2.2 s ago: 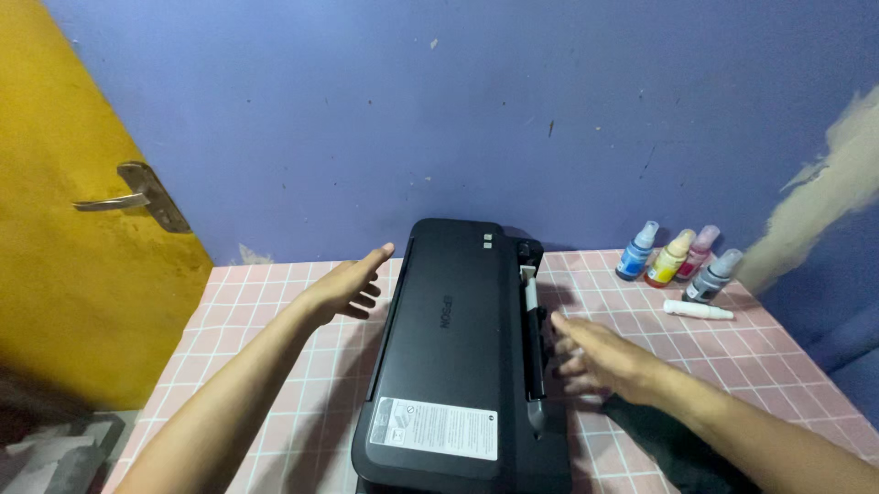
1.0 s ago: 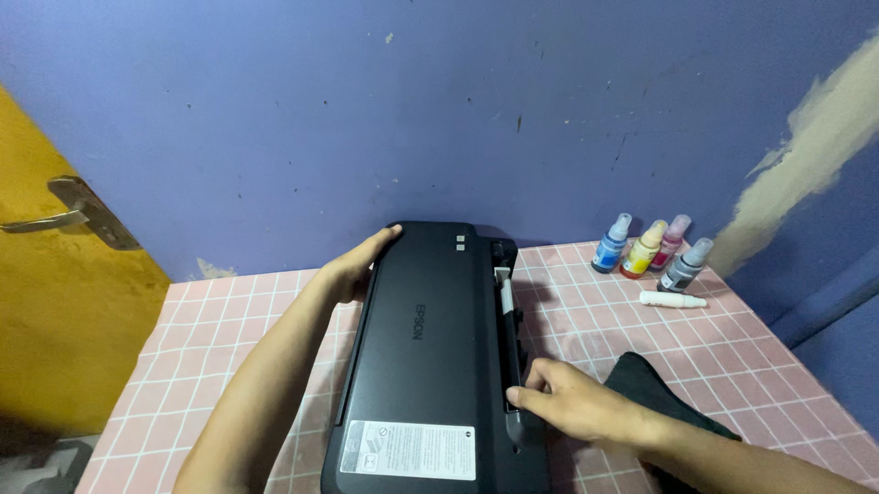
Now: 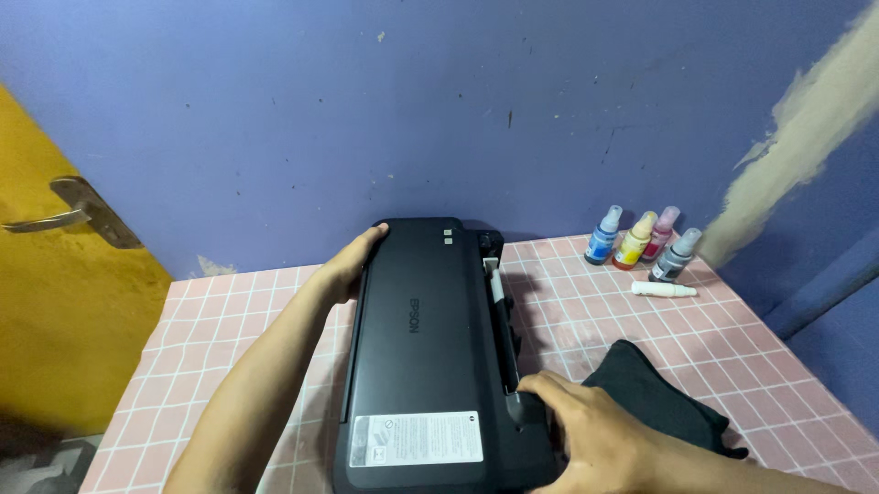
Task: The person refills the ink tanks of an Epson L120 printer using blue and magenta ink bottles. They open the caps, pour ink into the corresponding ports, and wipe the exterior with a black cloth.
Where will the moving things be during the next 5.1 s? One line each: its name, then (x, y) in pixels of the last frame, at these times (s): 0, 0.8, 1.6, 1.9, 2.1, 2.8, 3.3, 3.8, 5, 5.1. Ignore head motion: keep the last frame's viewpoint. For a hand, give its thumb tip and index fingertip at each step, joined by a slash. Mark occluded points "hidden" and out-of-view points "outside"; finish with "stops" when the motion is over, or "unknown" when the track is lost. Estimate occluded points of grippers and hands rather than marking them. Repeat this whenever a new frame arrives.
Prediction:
black Epson printer: (433, 354) (395, 308) (365, 310) (370, 311) (366, 314) (354, 314) (353, 313) (351, 297) (321, 308) (322, 308)
left hand: (385, 225)/(400, 255) (230, 283)/(277, 303) (184, 335)/(242, 327) (193, 335)/(250, 333) (191, 342)/(242, 337) (106, 307)/(174, 304) (161, 284)/(230, 284) (150, 281)/(227, 272) (99, 304)/(185, 288) (100, 305)/(184, 290)
right hand: outside/(513, 389) (501, 265)/(436, 252) (465, 234)/(407, 230) (460, 241)/(408, 233) (457, 231)/(402, 232) (482, 255)/(475, 242) (473, 253)/(471, 238) (476, 224)/(473, 201) (434, 257)/(440, 216) (433, 257)/(439, 217)

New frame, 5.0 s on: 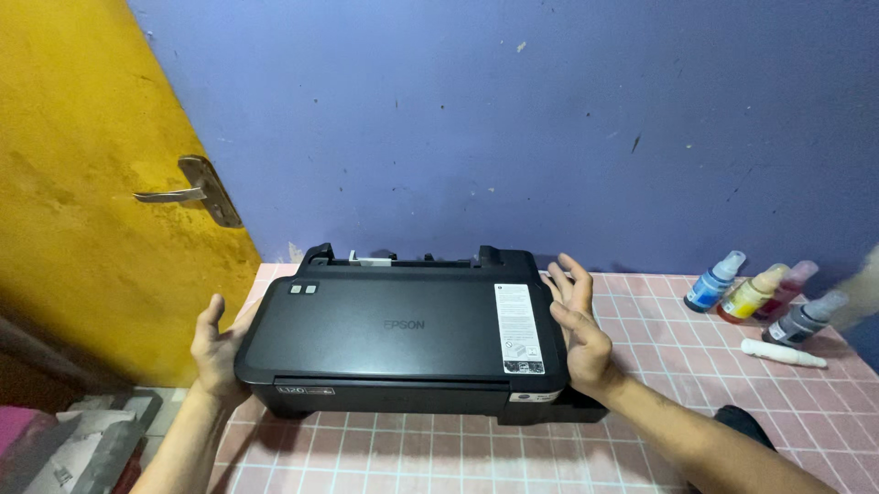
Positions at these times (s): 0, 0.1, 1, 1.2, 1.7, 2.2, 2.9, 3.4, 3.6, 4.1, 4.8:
black cloth: (744, 432) (744, 432) outside outside (674, 364) (597, 340) (594, 307) (578, 280) (588, 284) (624, 285) (614, 327)
left hand: (215, 296)/(287, 288) (215, 296)/(285, 290) (610, 470)/(603, 410) outside/(632, 453) (596, 427)/(608, 390) (575, 419)/(582, 385) (578, 413)/(582, 393) (577, 410)/(582, 394) (577, 406)/(581, 396) (581, 412)/(580, 396) (580, 416)/(583, 397)
right hand: (561, 303)/(563, 256) (561, 303)/(562, 257) (723, 441)/(738, 396) (731, 465)/(734, 437) (668, 379)/(691, 357) (609, 367)/(570, 335) (622, 333)/(579, 313) (565, 297)/(553, 270) (579, 291)/(554, 271) (609, 282)/(583, 258) (623, 357)/(598, 309)

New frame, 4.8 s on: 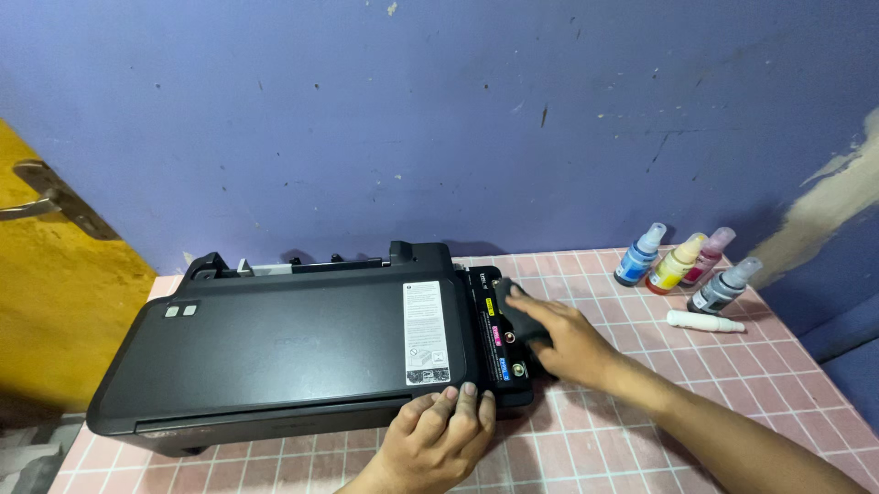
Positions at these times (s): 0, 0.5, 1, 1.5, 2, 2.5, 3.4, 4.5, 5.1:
black cloth: (519, 316) (504, 301) (518, 313) (507, 330) (527, 312) (535, 364) (550, 404) (527, 436) (595, 453)
left hand: (482, 418)/(485, 397) (481, 419)/(485, 398) (481, 416)/(485, 396) (480, 416)/(482, 398) (477, 415)/(483, 397) (480, 416)/(485, 398) (480, 417)/(484, 401) (482, 430)/(476, 421) (500, 450)/(499, 416)
right hand: (536, 342)/(508, 296) (527, 329)/(489, 288) (538, 342)/(510, 291) (526, 360)/(492, 326) (545, 313)/(518, 272) (554, 391)/(524, 338) (563, 436)/(535, 391) (557, 468)/(521, 422) outside/(580, 428)

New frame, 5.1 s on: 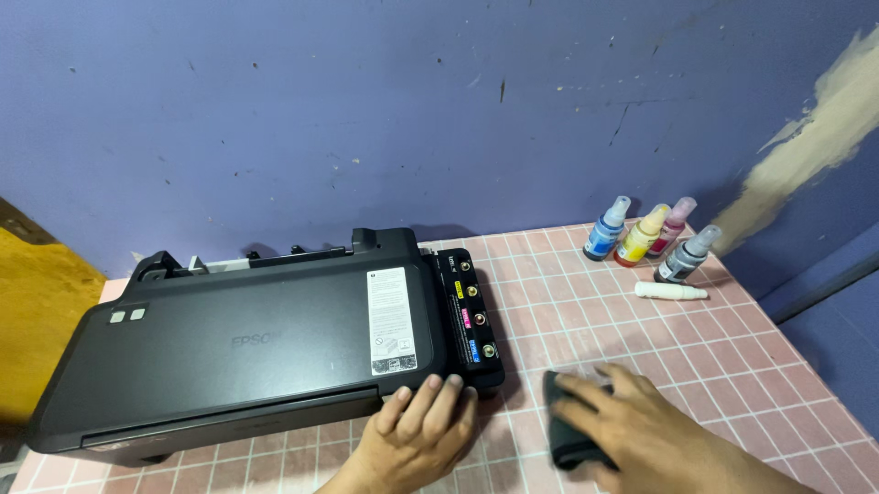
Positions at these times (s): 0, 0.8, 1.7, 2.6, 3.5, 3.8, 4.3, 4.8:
black cloth: (574, 423) (609, 438) stops
blue ink bottle: (606, 231) (606, 231) (606, 231) (606, 231) (606, 231) (606, 231) (613, 231) (548, 327)
small blue ink tank cap: (489, 350) hidden (490, 352) (571, 302) (613, 318) stops
left hand: (476, 429)/(473, 396) (485, 428)/(480, 387) (471, 445)/(478, 391) (553, 458)/(558, 413) (601, 454)/(596, 394) (604, 444)/(597, 387) (582, 395)/(568, 338) (497, 338)/(509, 297)
right hand: (592, 468)/(554, 401) (497, 361)/(498, 350) (497, 357)/(498, 348) (581, 308)/(576, 303) (623, 323)/(619, 318) (642, 247)/(644, 233) (601, 237)/(632, 221) (552, 351)/(532, 306)

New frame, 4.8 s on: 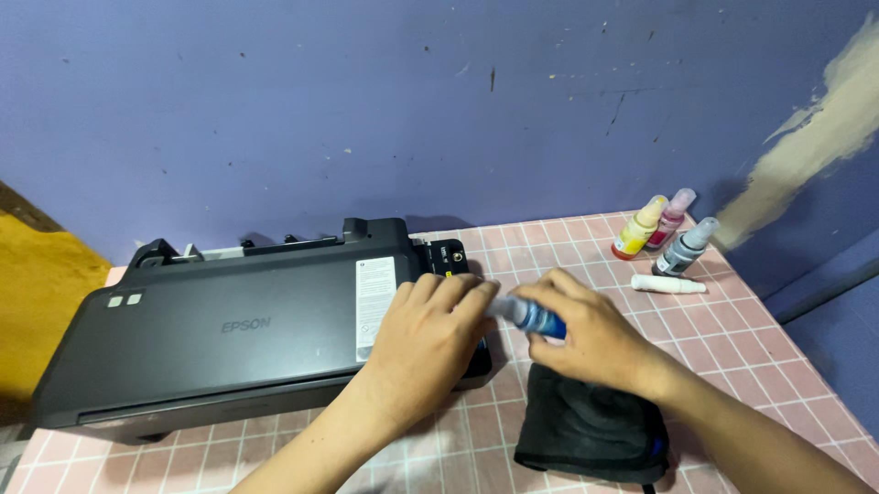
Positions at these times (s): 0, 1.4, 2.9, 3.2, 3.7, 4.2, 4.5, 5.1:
blue ink bottle: (533, 317) (488, 316) (487, 333) (486, 329) (487, 331) (488, 333) (490, 323) (496, 311)
left hand: (476, 325)/(488, 284) (436, 394)/(440, 359) (434, 394)/(441, 368) stops
right hand: (536, 340)/(518, 296) (486, 350)/(483, 276) (488, 361)/(484, 298) (487, 360)/(480, 297) (487, 360)/(481, 298) (489, 359)/(485, 299) (489, 350)/(486, 290) (493, 338)/(497, 274)

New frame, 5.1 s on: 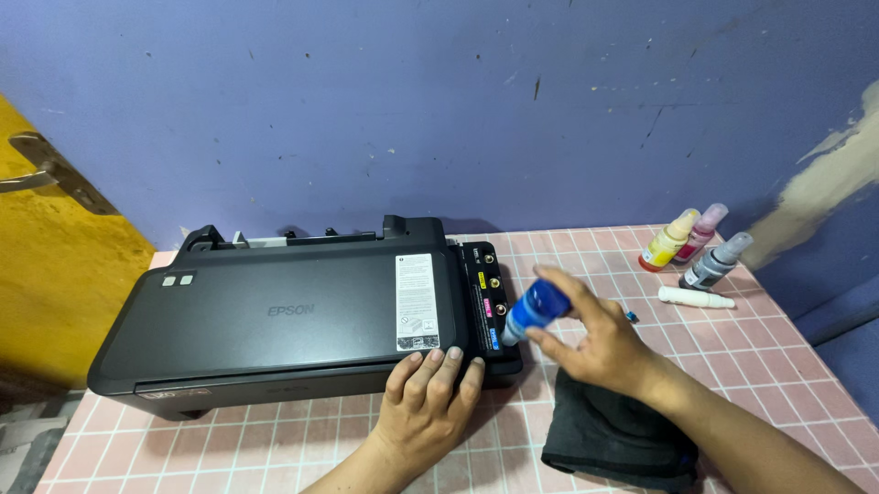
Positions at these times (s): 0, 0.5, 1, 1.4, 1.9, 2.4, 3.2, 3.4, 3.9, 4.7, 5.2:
blue ink bottle: (534, 309) (533, 308) (533, 306) (526, 328) (523, 333) (562, 315) (650, 428) (649, 424) (648, 420) (667, 358) (622, 265)
left hand: (473, 386)/(480, 363) (478, 390)/(480, 364) (474, 388)/(481, 364) (473, 388)/(480, 363) (472, 391)/(479, 363) (513, 427)/(514, 400) (574, 427)/(553, 414) (592, 409)/(582, 394) (603, 410)/(607, 366) (572, 408)/(571, 368) (569, 424)/(557, 360)
right hand: (529, 335)/(537, 273) (529, 333)/(540, 270) (531, 333)/(544, 269) (523, 352)/(525, 292) (523, 357)/(523, 300) (556, 337)/(579, 280) (662, 458)/(663, 413) (672, 464)/(651, 398) (648, 446)/(643, 392) (659, 381)/(663, 337) (617, 276)/(634, 253)

